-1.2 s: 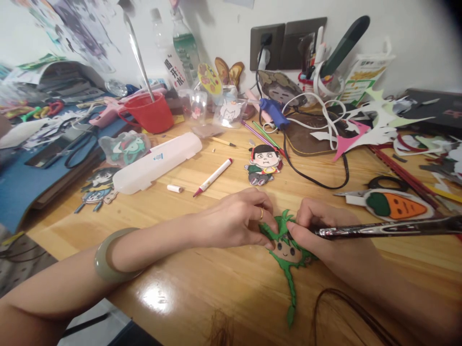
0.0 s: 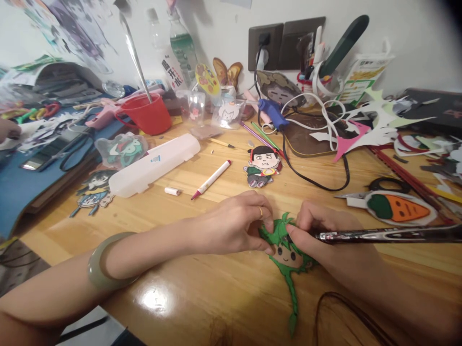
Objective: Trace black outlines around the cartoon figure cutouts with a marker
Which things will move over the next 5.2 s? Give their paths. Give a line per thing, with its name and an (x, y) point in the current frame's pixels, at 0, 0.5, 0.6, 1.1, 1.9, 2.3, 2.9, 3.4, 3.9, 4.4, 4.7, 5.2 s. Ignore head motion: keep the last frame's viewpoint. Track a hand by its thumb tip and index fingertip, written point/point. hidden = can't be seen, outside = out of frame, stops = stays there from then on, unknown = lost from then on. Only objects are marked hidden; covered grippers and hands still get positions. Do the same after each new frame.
black patterned marker: (386, 235) (385, 238) (385, 237) (414, 218) (378, 228) (380, 228) (378, 229) (383, 230) (381, 234) (379, 230) stops
left hand: (276, 253)/(272, 235) (275, 253)/(272, 234) (275, 253)/(272, 234) (276, 241)/(272, 236) (278, 273)/(280, 259) (275, 275)/(280, 255) (274, 273)/(278, 258) (276, 273)/(278, 258) stops
right hand: (291, 225)/(310, 240) (292, 225)/(311, 240) (292, 225)/(311, 241) (304, 201)/(324, 210) (291, 211)/(310, 224) (290, 211)/(308, 225) (288, 215)/(307, 229) (291, 211)/(309, 226) (292, 212)/(309, 227) (290, 216)/(307, 231) stops

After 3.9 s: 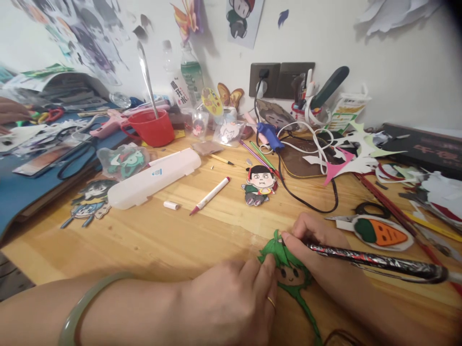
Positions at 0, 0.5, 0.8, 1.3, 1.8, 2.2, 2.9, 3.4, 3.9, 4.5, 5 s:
black patterned marker: (365, 259) (362, 255) (361, 253) (361, 255) (358, 251) (370, 249) (363, 233) (358, 237) (360, 237) (383, 254) (375, 257)
left hand: (270, 297)/(273, 280) (269, 298)/(272, 280) (268, 297)/(272, 279) (270, 299)/(273, 280) (269, 296)/(272, 281) (269, 297)/(272, 281) (271, 249)/(278, 248) (267, 254)/(271, 249) (266, 254)/(273, 248) (267, 237)/(265, 236) (282, 286)/(277, 249)
right hand: (286, 232)/(301, 248) (284, 236)/(300, 253) (286, 239)/(302, 256) (284, 238)/(301, 253) (286, 241)/(304, 256) (289, 227)/(308, 245) (296, 229)/(310, 238) (290, 230)/(307, 241) (291, 229)/(308, 239) (300, 219)/(301, 229) (305, 221)/(299, 228)

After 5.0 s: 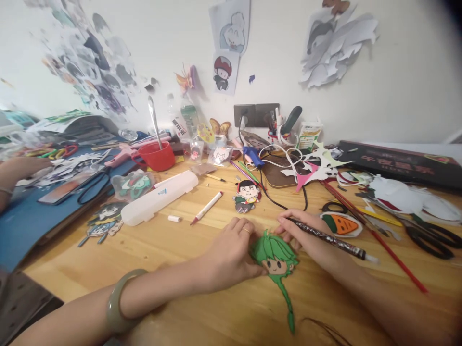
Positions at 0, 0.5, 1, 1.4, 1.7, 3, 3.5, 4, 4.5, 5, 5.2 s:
green-haired cartoon cutout: (274, 257) (267, 234) (267, 222) (253, 244) (242, 244) stops
black patterned marker: (327, 238) (334, 238) (322, 242) (307, 256) (344, 246) (312, 238) (309, 240) stops
left hand: (266, 273)/(260, 243) (258, 221)/(256, 213) (256, 214)/(255, 214) (257, 242)/(256, 235) (253, 245)/(246, 238) (258, 248)/(255, 233) (260, 249)/(255, 232) (257, 234)/(251, 230) (259, 240)/(252, 236) (262, 253)/(251, 236) (261, 253)/(252, 235)
right hand: (279, 219)/(277, 226) (283, 224)/(281, 213) (285, 226)/(282, 216) (271, 245)/(268, 234) (286, 217)/(277, 227) (268, 241)/(278, 248) (266, 241)/(279, 247) (266, 244)/(278, 249) stops

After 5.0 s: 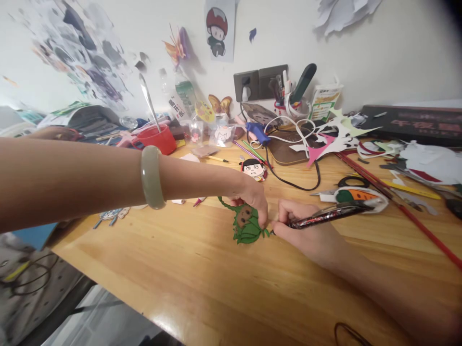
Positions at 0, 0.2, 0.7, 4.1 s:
right hand: (274, 223)/(288, 229) (274, 224)/(289, 229) (274, 224)/(289, 230) (267, 229)/(282, 236)

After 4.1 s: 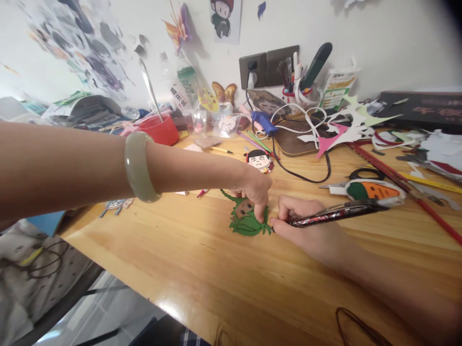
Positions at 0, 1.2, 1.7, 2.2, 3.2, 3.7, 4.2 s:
black patterned marker: (328, 215) (329, 217) (329, 213) (329, 213) (343, 201) (332, 216) (329, 218)
right hand: (274, 222)/(290, 228) (275, 220)/(289, 227) (275, 222)/(291, 229) (274, 224)/(293, 230) (285, 203)/(304, 216) (275, 223)/(288, 229) (273, 222)/(285, 228)

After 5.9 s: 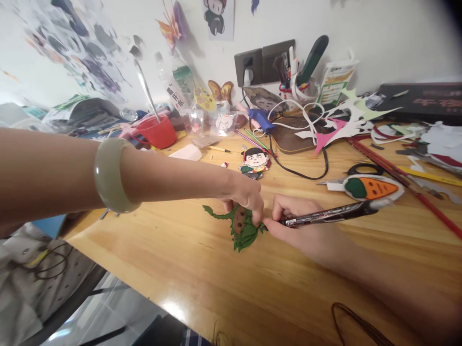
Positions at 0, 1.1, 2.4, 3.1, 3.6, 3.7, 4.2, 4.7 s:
black patterned marker: (323, 216) (334, 202) (330, 226) (331, 227) (331, 225) (329, 223) (330, 223) (327, 222)
right hand: (268, 222)/(282, 228) (270, 211)/(288, 220) (264, 223)/(276, 231) stops

